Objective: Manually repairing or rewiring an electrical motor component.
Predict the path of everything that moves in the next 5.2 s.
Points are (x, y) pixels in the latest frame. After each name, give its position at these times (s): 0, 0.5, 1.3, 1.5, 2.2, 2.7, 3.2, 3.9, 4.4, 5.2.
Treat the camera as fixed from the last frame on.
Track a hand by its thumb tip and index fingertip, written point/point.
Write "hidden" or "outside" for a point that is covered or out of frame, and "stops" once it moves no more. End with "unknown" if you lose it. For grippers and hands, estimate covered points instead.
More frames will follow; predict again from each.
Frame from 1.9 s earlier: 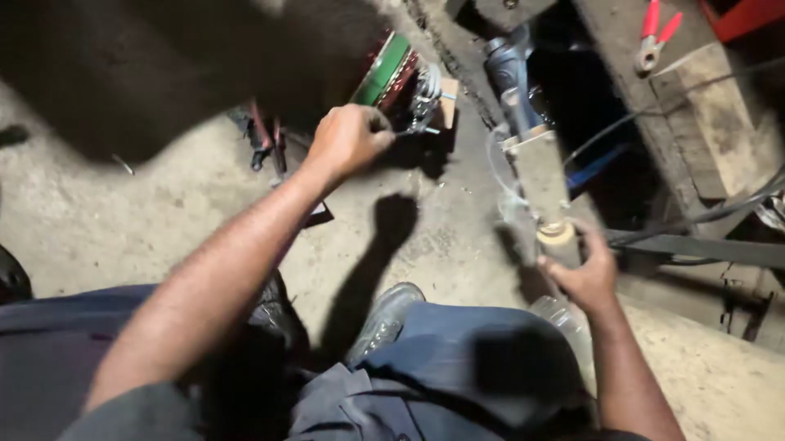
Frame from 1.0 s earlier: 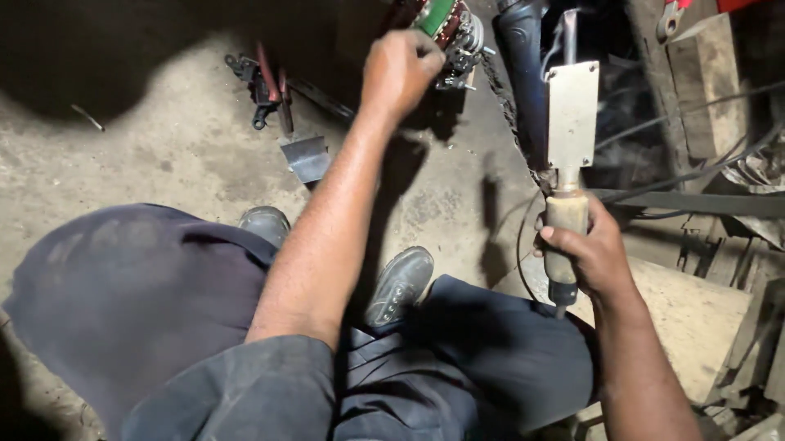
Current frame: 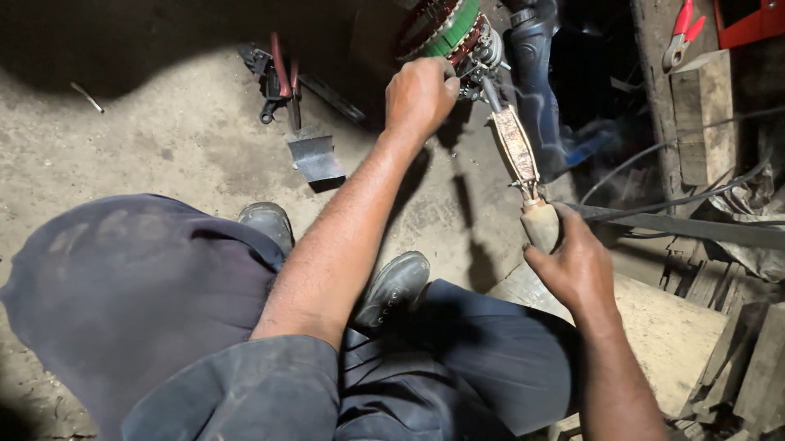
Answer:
large soldering iron with wooden handle: (525, 178) (532, 180) (536, 187) (541, 188) (549, 182) (559, 174) (564, 166) (557, 167) stops
green stator with copper windings and rectifier: (454, 34) (454, 34) (468, 42) (471, 44) (489, 41) (501, 54) (505, 61) (508, 68) (507, 68) (502, 77)
right hand: (528, 249)/(560, 203) (525, 249)/(554, 211) (539, 258)/(529, 237) (543, 259)/(532, 242) (548, 250)/(539, 233) (551, 243)/(545, 225) (544, 232)/(569, 199) (538, 229)/(569, 197) (533, 229)/(571, 197) (531, 229)/(572, 196)

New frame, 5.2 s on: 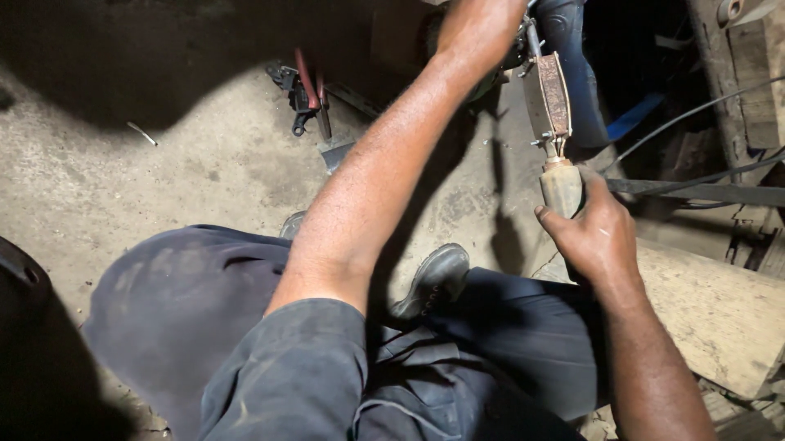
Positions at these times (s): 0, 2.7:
left hand: outside/(511, 2) (513, 4)/(512, 2)

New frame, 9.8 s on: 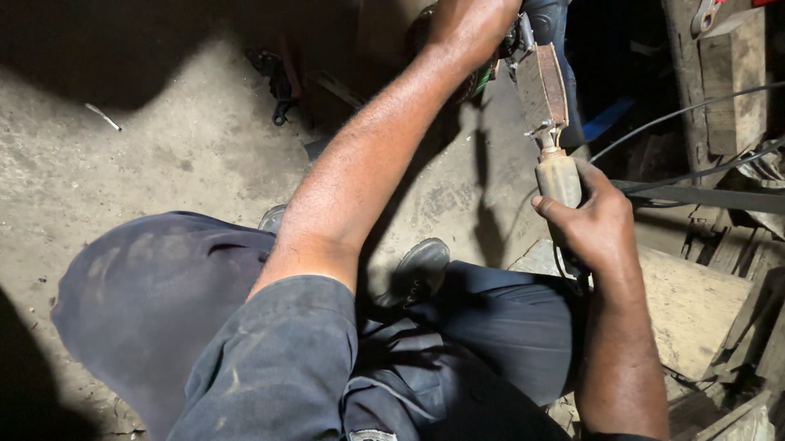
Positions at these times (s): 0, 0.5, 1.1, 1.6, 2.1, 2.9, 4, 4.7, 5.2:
large soldering iron with wooden handle: (551, 136) (552, 133) (556, 149) (554, 149) (555, 148) (555, 151) stops
green stator with copper windings and rectifier: (482, 64) (484, 70) (486, 78) stops
right hand: (536, 202)/(577, 161) (537, 201)/(580, 158) (540, 213)/(580, 174) (538, 211)/(578, 174) (539, 213)/(576, 176) (536, 216)/(577, 179) (537, 217)/(572, 180) stops

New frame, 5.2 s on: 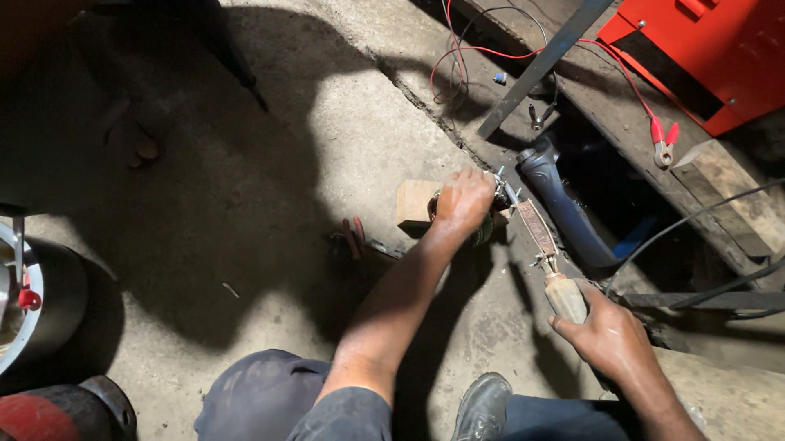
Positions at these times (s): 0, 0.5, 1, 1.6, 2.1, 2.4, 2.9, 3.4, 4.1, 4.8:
large soldering iron with wooden handle: (551, 262) (551, 263) (547, 256) (546, 257) (548, 259) (549, 258) (548, 257) (545, 254) (543, 249) (535, 247)
left hand: (481, 188)/(482, 185) (481, 187)/(481, 185) (475, 184)/(477, 178) (473, 175)/(472, 173) (477, 178)/(477, 176) (479, 182)/(479, 180) (478, 182)/(478, 181) (476, 189)/(475, 186) (458, 179)/(459, 177) (456, 181)/(459, 180)
right hand: (552, 321)/(577, 283) (552, 321)/(576, 284) (551, 314)/(574, 285) (546, 314)/(568, 278) (550, 317)/(570, 282) (550, 316)/(572, 281) (549, 317)/(571, 278) (550, 311)/(569, 270) (546, 305)/(567, 262) (540, 303)/(559, 260)

